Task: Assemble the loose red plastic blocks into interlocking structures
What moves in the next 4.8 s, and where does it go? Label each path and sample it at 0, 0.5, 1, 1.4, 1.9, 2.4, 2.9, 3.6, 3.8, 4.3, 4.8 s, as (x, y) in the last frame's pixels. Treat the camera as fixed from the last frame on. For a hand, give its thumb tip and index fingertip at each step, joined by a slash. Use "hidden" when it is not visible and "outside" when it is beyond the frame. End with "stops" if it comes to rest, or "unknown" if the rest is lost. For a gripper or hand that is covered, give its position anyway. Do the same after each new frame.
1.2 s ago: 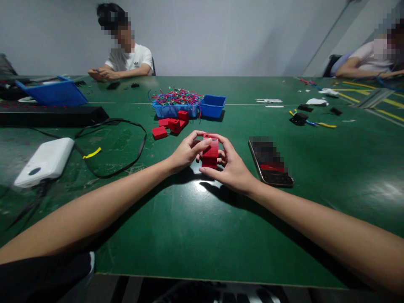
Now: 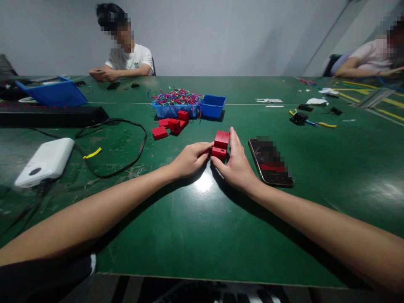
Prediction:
red plastic block assembly: (220, 145) (239, 130) stops
U-shaped red plastic block assembly: (179, 123) (179, 123) (179, 123) (179, 123) (184, 125) (206, 147) (218, 147) (214, 152) stops
left hand: (210, 154)/(221, 149) (207, 161)/(213, 157) (208, 160)/(211, 160) (192, 138)/(189, 124) (189, 137)/(187, 126) (214, 161)/(207, 150) (211, 160)/(214, 156) (209, 152)/(208, 155) (208, 153)/(205, 155) (208, 151)/(205, 155) (207, 148)/(202, 156)
right hand: (213, 157)/(227, 127) (211, 161)/(205, 151) (212, 161)/(202, 150) (212, 163)/(206, 161) (213, 163)/(207, 160) (216, 160)/(209, 157) (217, 147)/(215, 153) (216, 148)/(213, 155) stops

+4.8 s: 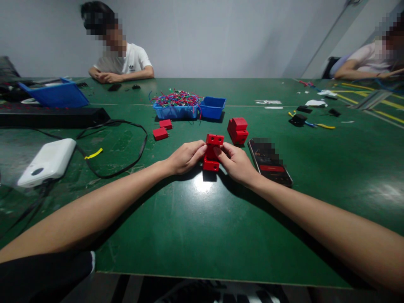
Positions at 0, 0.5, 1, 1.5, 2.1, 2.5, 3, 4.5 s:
left hand: (207, 148)/(202, 156) (207, 148)/(202, 156) (207, 150)/(202, 156) (207, 150)/(203, 156) (207, 148)/(202, 155) (207, 147)/(203, 155) (211, 153)/(209, 136) (213, 171)/(214, 137)
right hand: (214, 149)/(212, 155) (214, 149)/(212, 156) (215, 149)/(210, 153) (215, 149)/(209, 152) (213, 152)/(211, 153) (213, 152)/(212, 154) (213, 154)/(207, 153) (228, 138)/(223, 142)

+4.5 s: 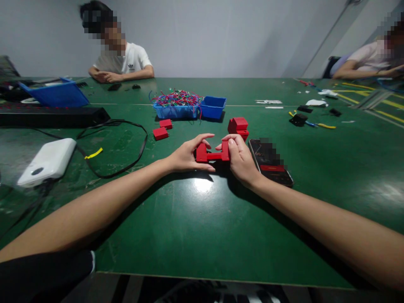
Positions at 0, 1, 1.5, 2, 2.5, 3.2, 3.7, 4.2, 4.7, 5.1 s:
U-shaped red plastic block assembly: (213, 155) (208, 153) (205, 148) (203, 142) (210, 148) (213, 142) (210, 141) (212, 142) (215, 144) (210, 144)
left hand: (213, 171)/(215, 137) (213, 167)/(210, 141) (212, 160)/(206, 139) (209, 146)/(207, 127) (213, 152)/(208, 137) (212, 158)/(209, 130) (206, 137)/(204, 132) (211, 148)/(205, 133) (209, 149)/(207, 147) (205, 139)/(201, 135)
right hand: (228, 138)/(223, 142) (212, 163)/(206, 143) (211, 164)/(206, 144) (210, 157)/(206, 153) (216, 146)/(211, 152) (221, 141)/(217, 140) (209, 156)/(213, 138) (221, 140)/(219, 138) (213, 154)/(217, 138) (211, 156)/(213, 141)

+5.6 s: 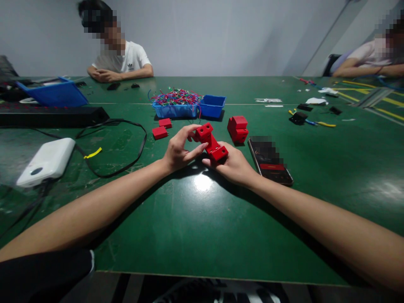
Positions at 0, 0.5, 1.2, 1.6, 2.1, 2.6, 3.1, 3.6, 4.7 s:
U-shaped red plastic block assembly: (211, 144) (209, 149) (209, 151) stops
left hand: (206, 145)/(201, 129) (202, 143)/(207, 131) (207, 146)/(205, 147) (207, 151)/(205, 153) (207, 151)/(204, 153) (207, 150)/(205, 153) (207, 148)/(202, 155) stops
right hand: (205, 162)/(208, 152) (198, 171)/(204, 158) (211, 151)/(208, 152) (213, 147)/(209, 155) (213, 148)/(207, 153) (213, 148)/(208, 154) (213, 148)/(208, 153) (213, 147)/(208, 153) (211, 151)/(207, 153)

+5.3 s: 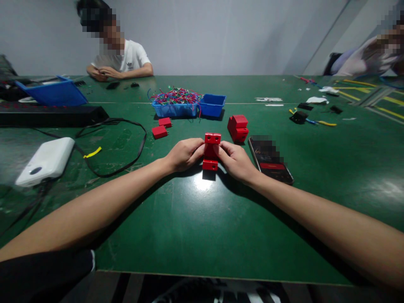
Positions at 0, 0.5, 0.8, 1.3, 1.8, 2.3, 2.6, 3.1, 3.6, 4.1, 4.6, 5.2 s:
U-shaped red plastic block assembly: (211, 151) (213, 152) (213, 151) (210, 151) (212, 150) (211, 151) (211, 153) (211, 149) (212, 143) (215, 144) (214, 143) (217, 148)
left hand: (206, 147)/(206, 152) (207, 148)/(205, 153) (207, 149)/(208, 151) (206, 151)/(206, 151) (206, 151)/(211, 148) (204, 149)/(202, 148) (205, 149)/(204, 145) (207, 145)/(200, 143) (205, 141)/(194, 144) (208, 150)/(198, 147) (207, 145)/(205, 133) (212, 164)/(207, 147)
right hand: (213, 146)/(212, 155) (210, 150)/(207, 151) (210, 150)/(206, 149) (212, 148)/(213, 155) (213, 145)/(216, 156) (213, 145)/(216, 157) (211, 148)/(214, 157) (214, 143)/(210, 150) (210, 154)/(213, 140) (215, 153)/(220, 138) (214, 154)/(219, 137) (219, 144)/(223, 134)

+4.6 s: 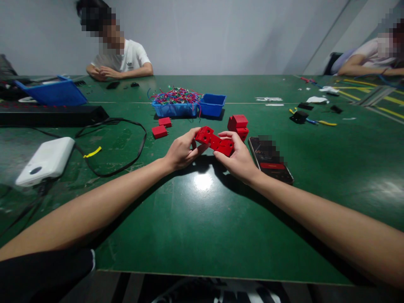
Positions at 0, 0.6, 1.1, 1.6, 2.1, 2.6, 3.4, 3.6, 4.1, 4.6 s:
U-shaped red plastic block assembly: (215, 142) (218, 147) (211, 143) (209, 141) (209, 141) (211, 146) (210, 143) (209, 141) (210, 137) (209, 136)
left hand: (207, 145)/(205, 133) (212, 164)/(207, 147) (207, 139)/(202, 137) (206, 138)/(199, 125) (209, 147)/(200, 124) (208, 158)/(208, 126) (209, 152)/(204, 125) (207, 142)/(200, 126) (210, 146)/(202, 125) (209, 144)/(200, 133)
right hand: (215, 153)/(219, 137) (219, 143)/(223, 134) (213, 146)/(218, 135) (211, 149)/(218, 134) (209, 156)/(215, 137) (211, 160)/(212, 139) (211, 158)/(212, 140) (208, 155)/(214, 142) (216, 137)/(216, 145) (211, 145)/(213, 139)

